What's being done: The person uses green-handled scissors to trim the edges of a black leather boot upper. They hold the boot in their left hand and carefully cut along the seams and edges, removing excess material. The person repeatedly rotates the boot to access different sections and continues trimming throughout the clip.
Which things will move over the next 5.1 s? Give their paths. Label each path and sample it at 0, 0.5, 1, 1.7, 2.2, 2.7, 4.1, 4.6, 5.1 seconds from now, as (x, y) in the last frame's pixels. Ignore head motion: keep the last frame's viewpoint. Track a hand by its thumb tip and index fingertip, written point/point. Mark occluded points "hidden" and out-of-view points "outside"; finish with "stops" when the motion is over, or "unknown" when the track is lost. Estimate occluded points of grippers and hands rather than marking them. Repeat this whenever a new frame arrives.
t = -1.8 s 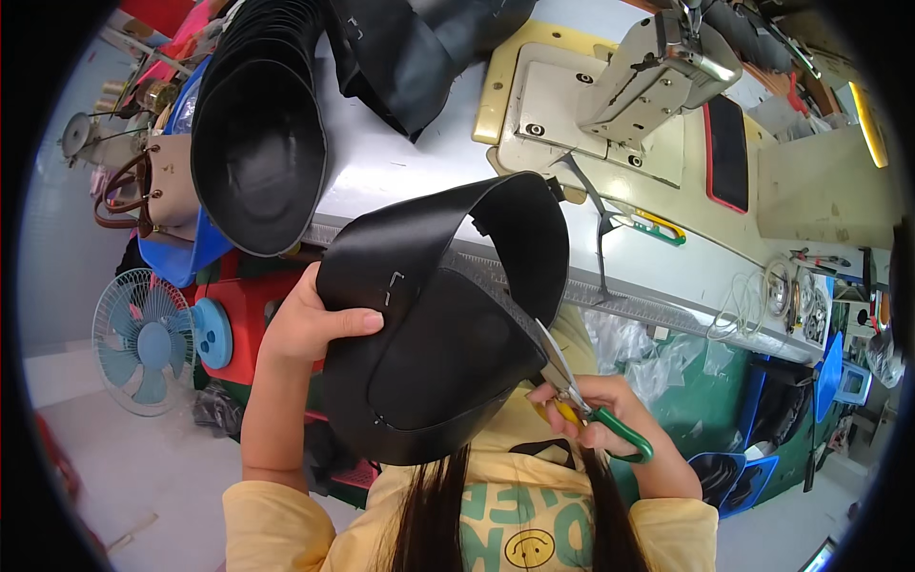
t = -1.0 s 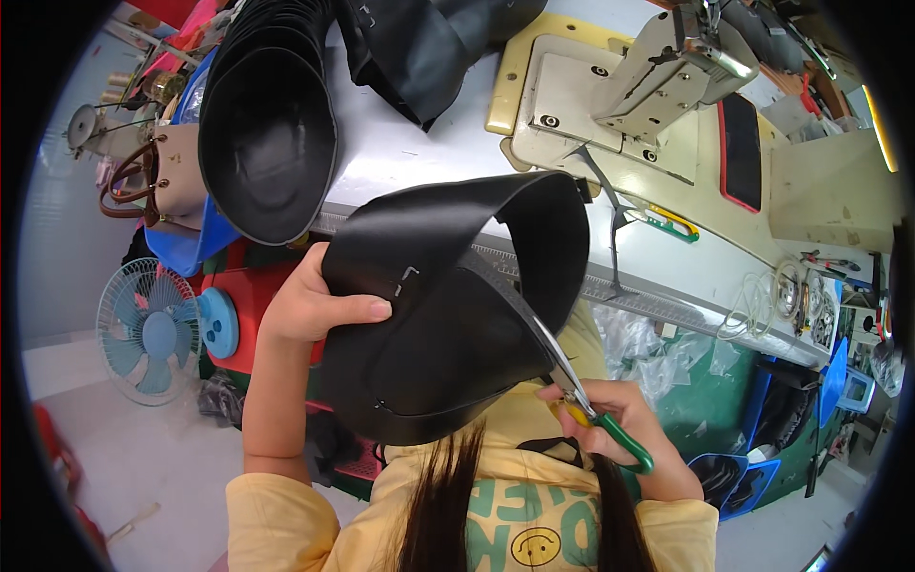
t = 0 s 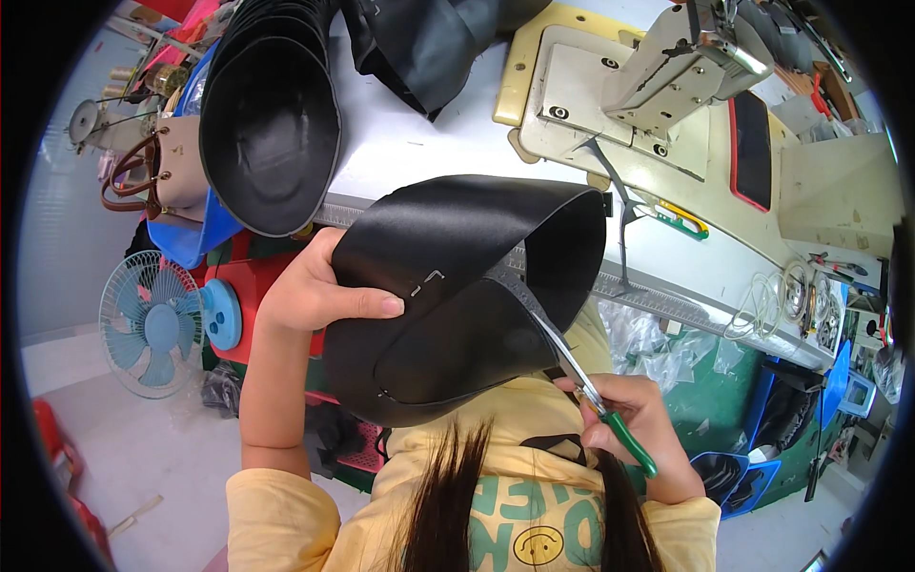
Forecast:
green and yellow handled scissors: (590, 393) (591, 393) (587, 394) (586, 423) (624, 440) (628, 446) (647, 445) stops
black leather boot upper: (460, 296) (460, 297) (471, 308) (472, 363) (482, 385) (484, 397) (555, 413) stops
left hand: (392, 318)/(412, 259) (398, 326)/(418, 269) (408, 354)/(429, 304) (451, 351)/(492, 319) (485, 371)/(515, 343) (501, 388)/(546, 358) (521, 450)/(556, 383) stops
right hand: (572, 445)/(563, 385) (571, 442)/(565, 386) (572, 441)/(570, 391) (579, 472)/(574, 419) (613, 487)/(608, 428) (623, 492)/(607, 441) (645, 485)/(640, 448) stops

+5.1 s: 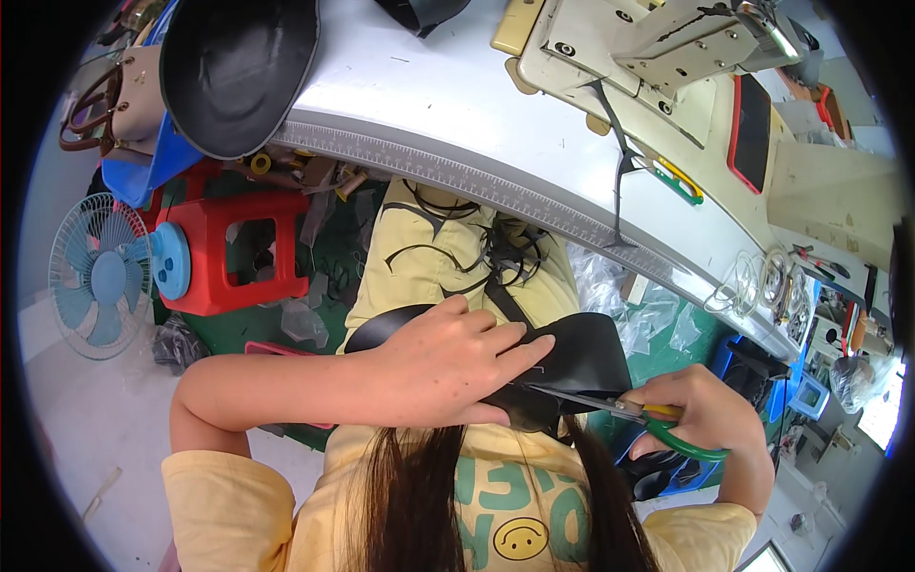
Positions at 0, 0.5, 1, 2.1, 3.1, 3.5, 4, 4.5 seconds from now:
green and yellow handled scissors: (633, 410) (621, 415) (618, 303) (576, 302) (625, 222) (566, 121) (575, 136) (575, 136)
black leather boot upper: (536, 375) (485, 359) (488, 200) (467, 191) (483, 204) (452, 199) (155, 44) (272, 44)
left hand: (491, 419)/(542, 340) (565, 366)/(539, 346) (482, 271)/(506, 175) (473, 250)/(482, 211) (469, 268)/(494, 179) (381, 235)/(451, 145) (213, 103)/(253, 57) outside
right hand: (631, 460)/(625, 409) (620, 462)/(615, 411) (577, 379)/(603, 255) (533, 364)/(569, 256) (587, 230)/(633, 189) (574, 169)/(595, 126) (728, 133)/(763, 134) (731, 135)/(770, 137)

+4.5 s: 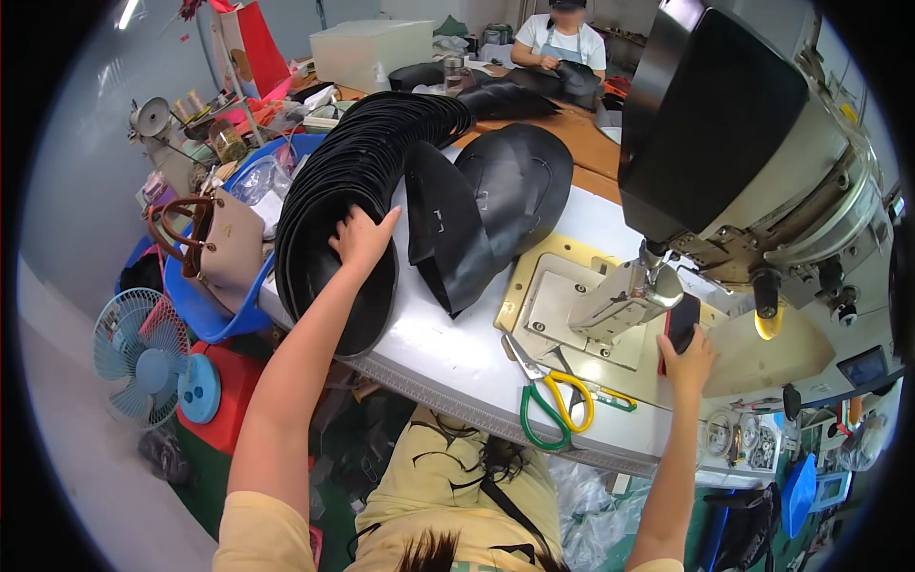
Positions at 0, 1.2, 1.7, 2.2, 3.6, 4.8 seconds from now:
green and yellow handled scissors: (540, 382) (516, 411) (525, 448) (545, 443) (547, 507) (549, 504)
black leather boot upper: (347, 286) (306, 256) stops
black leather boot upper: (472, 212) (461, 224) (541, 313) (536, 406) (500, 414) (491, 427)
left hand: (397, 214)/(357, 210) (411, 245)/(408, 214) (414, 338)/(428, 325) (441, 422)/(463, 403) (511, 446)/(517, 421) (504, 471)/(508, 438)
right hand: (663, 342)/(697, 328) (519, 440)/(541, 401) (499, 454)/(542, 416) (528, 455)/(555, 413) (529, 534)/(530, 490) (522, 533)/(532, 491)

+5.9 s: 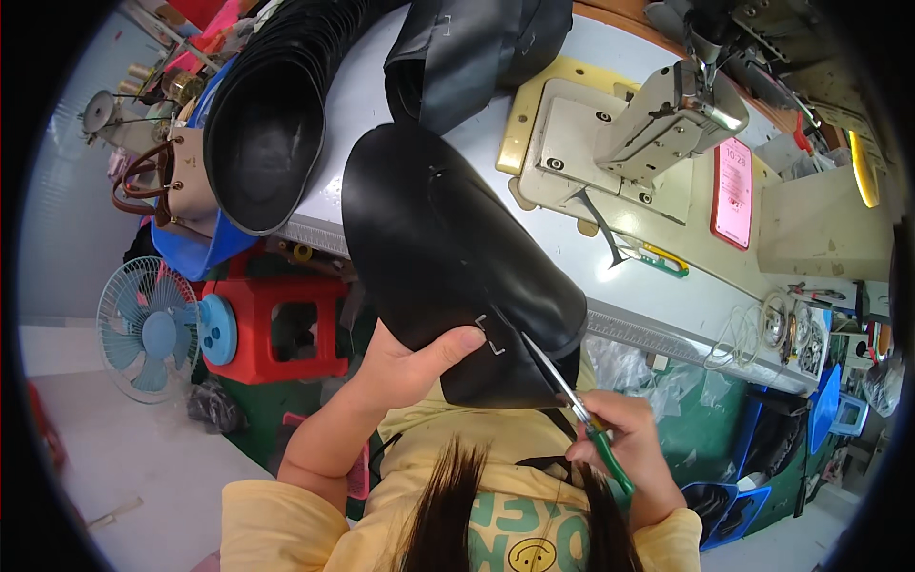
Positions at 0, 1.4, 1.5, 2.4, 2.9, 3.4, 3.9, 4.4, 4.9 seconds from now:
green and yellow handled scissors: (582, 415) (598, 352) (594, 362) (605, 363) (608, 370) (607, 375) (597, 385) (589, 392) (598, 393)
black leather boot upper: (457, 272) (534, 308) (539, 318) (538, 343) (530, 338) (517, 345) (475, 347) (493, 327) (465, 326)
left hand: (470, 333)/(474, 292) (518, 323)/(507, 304) (530, 329)/(503, 309) (563, 312)/(542, 296) (563, 314)/(541, 295) (548, 323)/(535, 298) (512, 330)/(510, 304) (436, 258)/(434, 231) (407, 339)/(414, 294)
right hand: (556, 460)/(569, 400) (562, 405)/(593, 316) (564, 414)/(579, 320) (592, 419)/(575, 332) (585, 419)/(580, 336) (575, 423)/(584, 348) (575, 437)/(581, 373) (574, 433)/(563, 384) (579, 436)/(570, 382)

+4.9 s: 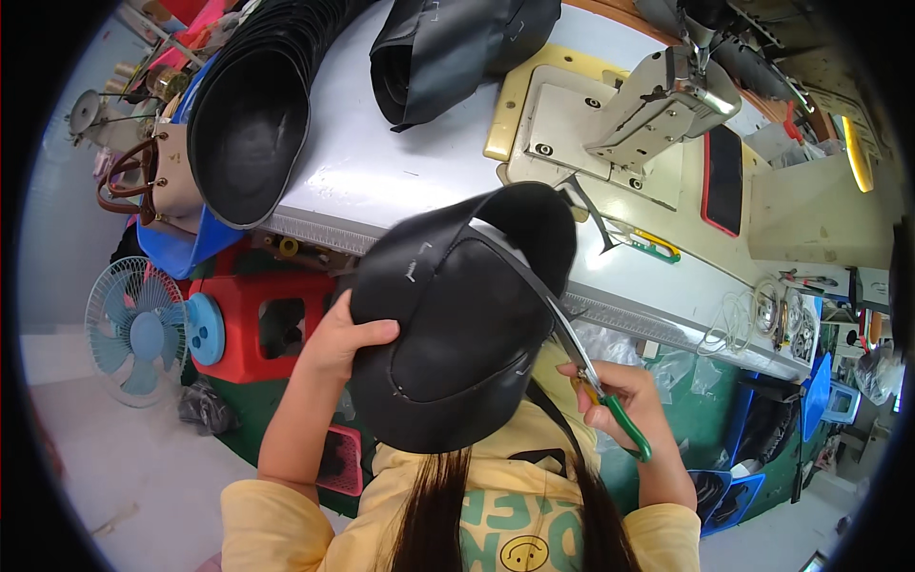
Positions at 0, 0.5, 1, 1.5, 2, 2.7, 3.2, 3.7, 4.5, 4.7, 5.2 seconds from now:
green and yellow handled scissors: (592, 380) (582, 389) (587, 395) (585, 395) (592, 400) (581, 409) (591, 431) (580, 441) (566, 450) (568, 460) (581, 369)
black leather boot upper: (455, 315) (429, 312) (435, 311) (445, 322) (446, 317) (437, 331) (430, 367) (425, 393) (415, 407) (423, 418) (449, 291)
left hand: (395, 329)/(402, 283) (373, 339)/(375, 281) (376, 338)/(381, 289) (385, 352)/(394, 305) (387, 360)/(397, 313) (367, 376)/(407, 329) (427, 355)/(465, 325) (456, 375)/(481, 361) (477, 398)/(494, 398) (467, 417)/(474, 412) (416, 315)/(434, 257)
right hand: (575, 424)/(563, 370) (561, 430)/(549, 373) (567, 438)/(559, 386) (565, 439)/(556, 389) (572, 444)/(559, 389) (566, 456)/(562, 408) (575, 474)/(567, 419) (577, 486)/(572, 433) (563, 490)/(561, 445) (565, 493)/(559, 449) (551, 416)/(570, 338)

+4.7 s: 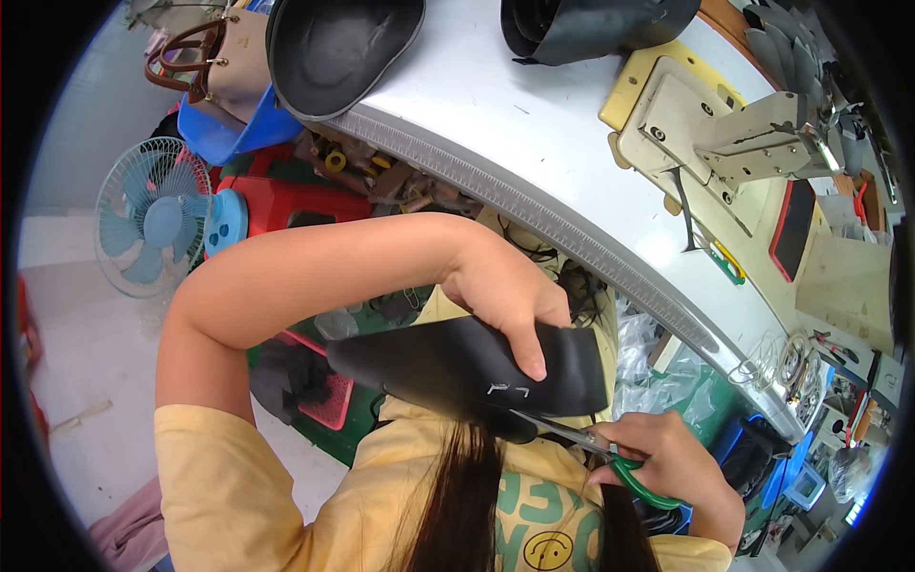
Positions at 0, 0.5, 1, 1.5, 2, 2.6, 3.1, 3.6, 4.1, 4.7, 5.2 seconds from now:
green and yellow handled scissors: (605, 449) (655, 359) (633, 337) (641, 352) (654, 354) (670, 368) (643, 352) (644, 352) (638, 370) (632, 359) (653, 352)
black leather boot upper: (479, 372) (576, 238) (583, 243) (600, 259) (591, 239) (605, 254) (598, 247) (587, 239) (585, 245) (583, 246) (587, 253)
left hand: (534, 381)/(532, 377) (536, 252)/(567, 196) (572, 272)/(590, 229) (581, 251)/(615, 212) (599, 294)/(620, 248) (608, 296)/(628, 247) (608, 287)/(629, 248) (592, 286)/(611, 238) (597, 295)/(621, 252) (601, 285)/(617, 243) (583, 287)/(604, 238)
right hand: (592, 483)/(598, 436) (612, 399)/(654, 325) (587, 376)/(633, 297) (593, 388)/(642, 310) (602, 394)/(661, 313) (612, 398)/(665, 318) (593, 394)/(647, 314) (590, 410)/(639, 313) (602, 432)/(617, 323) (586, 401)/(618, 316) (605, 377)/(642, 315)

